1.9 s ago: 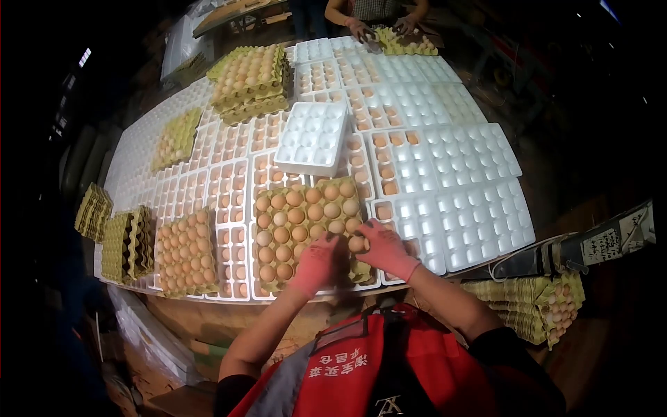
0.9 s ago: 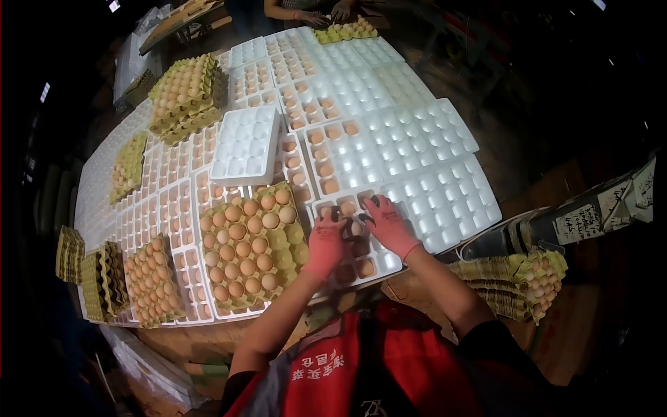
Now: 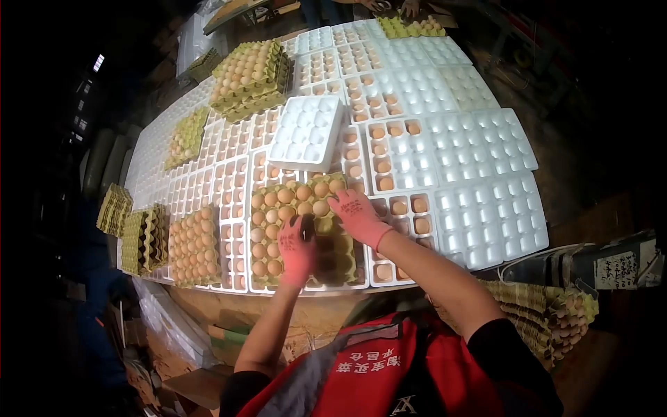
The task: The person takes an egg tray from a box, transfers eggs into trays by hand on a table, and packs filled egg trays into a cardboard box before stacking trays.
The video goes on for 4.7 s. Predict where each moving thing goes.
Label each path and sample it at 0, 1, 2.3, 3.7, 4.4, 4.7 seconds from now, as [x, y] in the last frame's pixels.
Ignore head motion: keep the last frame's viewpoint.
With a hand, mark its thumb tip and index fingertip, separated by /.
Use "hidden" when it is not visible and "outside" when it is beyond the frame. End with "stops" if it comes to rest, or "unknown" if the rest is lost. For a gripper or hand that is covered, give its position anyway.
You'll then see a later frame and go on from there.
handful of brown eggs: hidden hidden hidden [268, 225] [402, 146] [426, 113]
left hand: [322, 234]/[319, 219] [273, 196]/[277, 179] [411, 153]/[403, 136] [276, 243]/[278, 225] [402, 139]/[408, 146] [437, 123]/[436, 112]
right hand: [343, 217]/[336, 201] [299, 190]/[300, 183] [428, 145]/[426, 134] [305, 233]/[302, 219] [451, 114]/[455, 105] [441, 91]/[443, 87]

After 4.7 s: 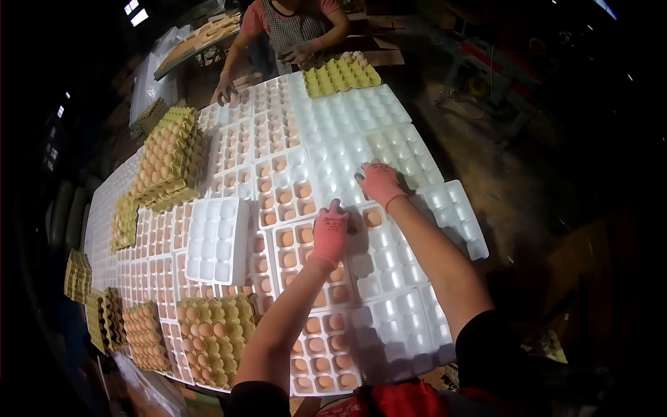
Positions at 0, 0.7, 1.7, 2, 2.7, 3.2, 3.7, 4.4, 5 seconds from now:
handful of brown eggs: [338, 219] [348, 192] hidden hidden hidden hidden hidden hidden hidden
handful of brown eggs: hidden hidden [203, 331] [191, 322] [231, 270] [333, 183] hidden hidden hidden
handful of brown eggs: hidden hidden hidden [187, 368] [178, 328] [229, 336] [393, 181] hidden hidden
left hand: [352, 230]/[350, 215] [351, 213]/[347, 189] [201, 385]/[193, 373] [193, 375]/[190, 366] [188, 355]/[188, 345] [229, 341]/[233, 331] [397, 196]/[392, 182] [379, 187]/[373, 164] [286, 291]/[275, 273]
right hand: [361, 179]/[366, 171] [447, 175]/[463, 170] [193, 334]/[198, 322] [191, 331]/[186, 312] [230, 279]/[238, 259] [325, 184]/[326, 167] [430, 182]/[436, 169] [446, 185]/[455, 172] [336, 239]/[332, 223]

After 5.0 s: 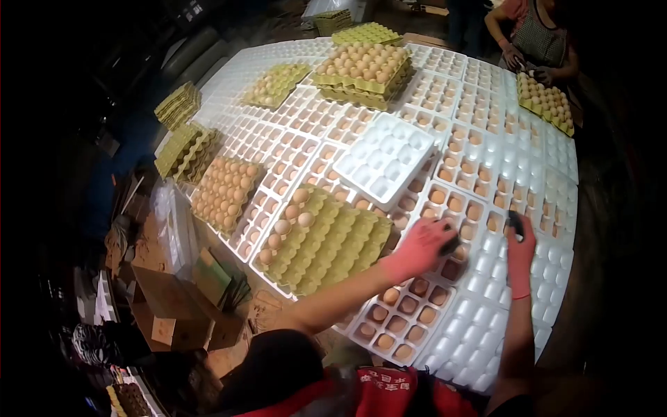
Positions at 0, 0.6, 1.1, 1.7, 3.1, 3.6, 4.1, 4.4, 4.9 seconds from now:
green pulp tray of brown eggs: [226, 194] [226, 194] [226, 194] [226, 194] [226, 194] [226, 194] [226, 194] [226, 193] [243, 203]
left hand: [449, 245]/[454, 225] [254, 262]/[262, 253] [265, 254]/[273, 240] [276, 225]/[276, 216] [539, 242]/[547, 229] [443, 258]/[452, 232] [196, 217]/[191, 211] [202, 188]/[203, 192] [202, 211]/[209, 208]
right hand: [511, 232]/[516, 218] [296, 196]/[299, 188] [286, 205]/[278, 188] [501, 227]/[499, 224] [567, 225]/[569, 220] [567, 225]/[574, 214] [261, 236]/[262, 214] [231, 199]/[246, 196] [259, 223]/[282, 207]

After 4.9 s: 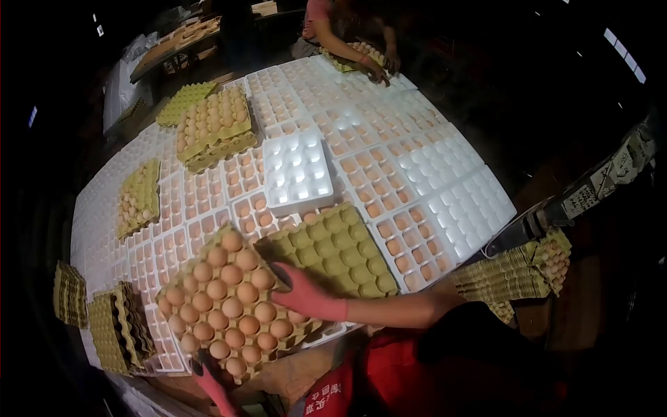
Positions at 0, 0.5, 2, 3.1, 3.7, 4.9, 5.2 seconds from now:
green pulp tray of brown eggs: [231, 304] [326, 268] stops
handful of brown eggs: hidden hidden hidden hidden [343, 236] [306, 228] [435, 188]
left hand: [204, 353]/[202, 346] [304, 313]/[289, 304] [365, 247]/[362, 237] [435, 191]/[428, 178] [352, 236]/[341, 228] [312, 226]/[311, 223] [443, 187]/[436, 191]
right hand: [273, 294]/[274, 264] [398, 267]/[396, 247] [431, 166]/[434, 154] [426, 158]/[422, 152] [369, 239]/[357, 224] [415, 172]/[418, 161] [450, 175]/[448, 163]

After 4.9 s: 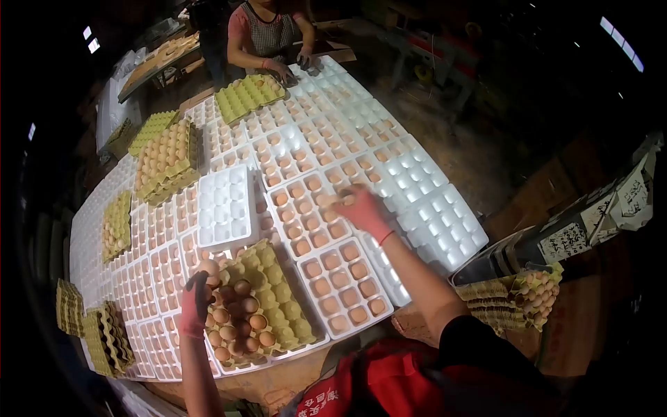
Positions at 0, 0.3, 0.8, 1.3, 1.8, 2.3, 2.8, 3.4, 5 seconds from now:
handful of brown eggs: [210, 276] [347, 234] [391, 229] hidden hidden hidden hidden hidden hidden
handful of brown eggs: hidden hidden hidden hidden [261, 320] [248, 308] [360, 268] [423, 239] hidden
left hand: [212, 276]/[217, 270] [355, 234]/[352, 236] [397, 239]/[395, 223] [328, 312]/[321, 299] [237, 354]/[227, 343] [211, 339]/[207, 320] [225, 320]/[222, 308] [395, 277]/[393, 266] [232, 363]/[221, 352]
right hand: [331, 212]/[341, 195] [392, 204]/[391, 190] [404, 216]/[403, 201] [351, 264]/[343, 251] [260, 333]/[255, 311] [250, 316]/[242, 297] [353, 282]/[361, 261] [419, 245]/[419, 229] [231, 306]/[220, 290]

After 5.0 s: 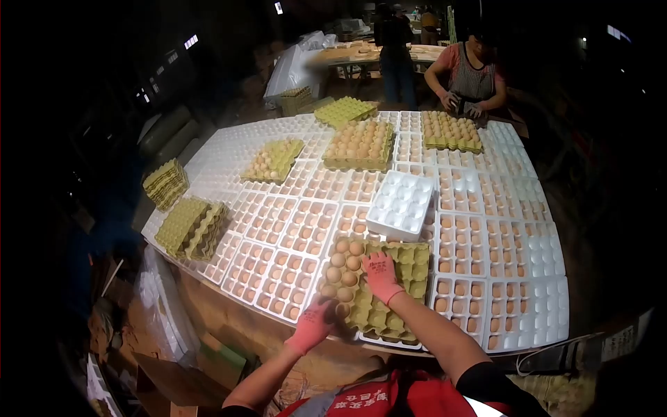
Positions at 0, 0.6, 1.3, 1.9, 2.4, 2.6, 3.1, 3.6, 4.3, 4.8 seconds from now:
handful of brown eggs: [326, 306] [304, 303] [343, 298] [519, 328] [545, 322] [552, 312] hidden hidden hidden hidden
left hand: [336, 317]/[334, 303] [309, 310]/[311, 293] [345, 294]/[361, 280] [515, 344]/[523, 333] [545, 326]/[547, 317] [552, 322]/[558, 308] [451, 294]/[458, 281] [339, 268]/[336, 260] [319, 295]/[321, 284] [326, 281]/[334, 268]
right hand: [365, 276]/[366, 259] [342, 307]/[345, 289] [363, 281]/[367, 272] [529, 338]/[542, 327] [544, 336]/[554, 327] [554, 333]/[562, 324] [545, 311]/[556, 303] [369, 257]/[369, 240] [345, 244]/[341, 240] [388, 277]/[385, 270]

